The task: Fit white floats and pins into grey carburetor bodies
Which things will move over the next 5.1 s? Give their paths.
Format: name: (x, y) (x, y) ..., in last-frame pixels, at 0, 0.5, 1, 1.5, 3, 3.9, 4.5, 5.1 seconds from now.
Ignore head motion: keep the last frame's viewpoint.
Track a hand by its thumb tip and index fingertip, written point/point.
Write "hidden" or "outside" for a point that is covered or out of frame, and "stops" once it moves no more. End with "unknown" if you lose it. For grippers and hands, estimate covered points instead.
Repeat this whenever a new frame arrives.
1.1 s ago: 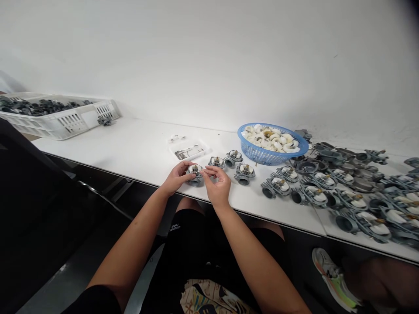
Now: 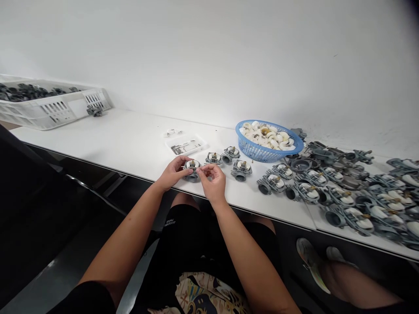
right hand: (198, 168)/(202, 170) (200, 172)/(197, 173) (201, 170)/(201, 171) (200, 169)/(201, 170) (198, 171)/(201, 171) (198, 171)/(202, 168) (185, 179)/(196, 159) (187, 178)/(195, 160)

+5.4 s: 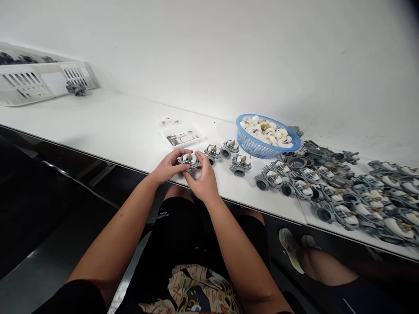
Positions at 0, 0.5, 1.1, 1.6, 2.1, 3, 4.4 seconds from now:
grey carburetor body with white float: (189, 160) (189, 163) (188, 163) (188, 164) (197, 168) (226, 182) (254, 193)
left hand: (191, 166)/(192, 153) (190, 169)/(192, 155) (189, 169)/(192, 154) (193, 173)/(194, 156) (194, 179)/(197, 160) (190, 165)/(193, 158) (188, 161)/(191, 157)
right hand: (184, 172)/(195, 151) (181, 173)/(195, 155) (181, 175)/(194, 159) (183, 175)/(197, 159) (188, 181)/(203, 163) (215, 193)/(231, 178) (244, 197)/(263, 189)

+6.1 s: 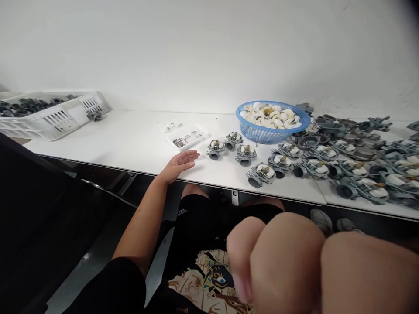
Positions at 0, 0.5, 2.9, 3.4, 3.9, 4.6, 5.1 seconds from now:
grey carburetor body: (94, 115) (94, 115) hidden (131, 144) (175, 163) (202, 167) (200, 165)

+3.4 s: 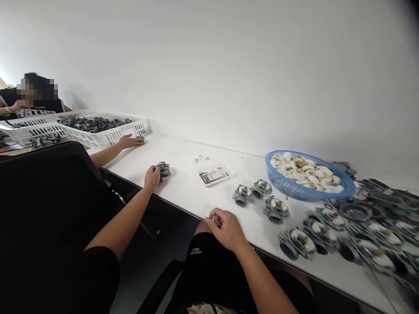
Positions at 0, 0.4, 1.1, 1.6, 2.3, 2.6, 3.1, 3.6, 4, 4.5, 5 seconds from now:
grey carburetor body with white float: (298, 243) (298, 243) (298, 243) (298, 243) (298, 243) (298, 243) (293, 237) (290, 231) (289, 228) stops
grey carburetor body: (163, 170) (205, 206) (231, 218) (228, 214) (229, 212) (227, 207) (227, 208) (230, 206) (235, 204) (242, 203) (240, 206)
left hand: (162, 168)/(160, 171) (203, 201)/(200, 201) (231, 211)/(220, 212) (225, 212)/(211, 206) (229, 217)/(224, 198) (229, 213)/(219, 197) (229, 214)/(220, 197) (231, 213)/(226, 197) (235, 210)/(229, 194) (243, 208)/(234, 195) (240, 210)/(230, 200)
right hand: (207, 218)/(211, 223) (212, 237)/(224, 211) (226, 221)/(230, 211) (226, 219)/(229, 206) (245, 244)/(250, 227) (298, 263)/(325, 262) (282, 247)/(301, 250) (281, 239)/(298, 239) (279, 235)/(296, 235) (280, 238)/(299, 237) (368, 183)/(381, 180)

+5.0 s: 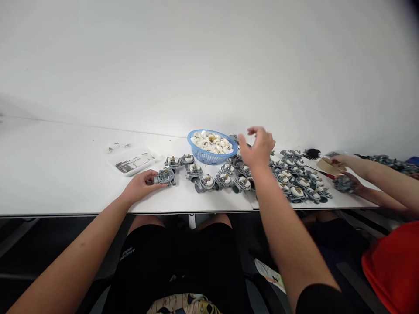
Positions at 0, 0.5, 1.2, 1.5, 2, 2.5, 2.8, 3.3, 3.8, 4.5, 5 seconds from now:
white plastic float: hidden hidden (191, 147) (173, 165) (172, 168) (168, 167) (168, 172) stops
left hand: (168, 183)/(160, 179) (168, 183)/(162, 177) (168, 183)/(161, 178) (168, 182)/(162, 178) (167, 183)/(162, 177) (167, 183)/(162, 176) (168, 182)/(162, 177) (167, 183)/(162, 178) (167, 183)/(162, 177) (169, 183)/(164, 169) (168, 184)/(159, 174)
right hand: (239, 136)/(244, 134) (218, 148)/(221, 148) (193, 149)/(193, 148) (178, 166)/(175, 164) (177, 167)/(172, 168) (175, 167)/(168, 167) (174, 173)/(167, 168) (171, 173)/(168, 166) (169, 175)/(166, 166) (166, 179)/(175, 163) (161, 179)/(172, 161)

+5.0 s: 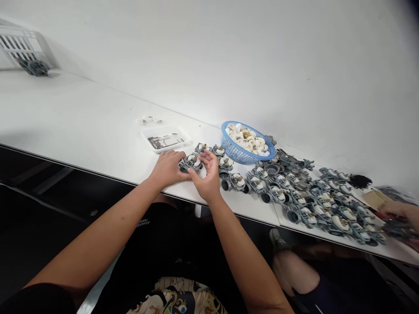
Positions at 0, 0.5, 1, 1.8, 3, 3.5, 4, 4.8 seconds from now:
left hand: (194, 173)/(186, 161) (192, 174)/(192, 156) (190, 174)/(192, 157) (192, 167)/(191, 157) (190, 168)/(190, 154) (192, 166)/(190, 156) stops
right hand: (191, 168)/(205, 151) (192, 166)/(200, 150) (191, 169)/(197, 156) (193, 169)/(194, 156) (192, 169)/(194, 155) (193, 169)/(196, 154) (179, 132)/(176, 128) (162, 146)/(160, 145)

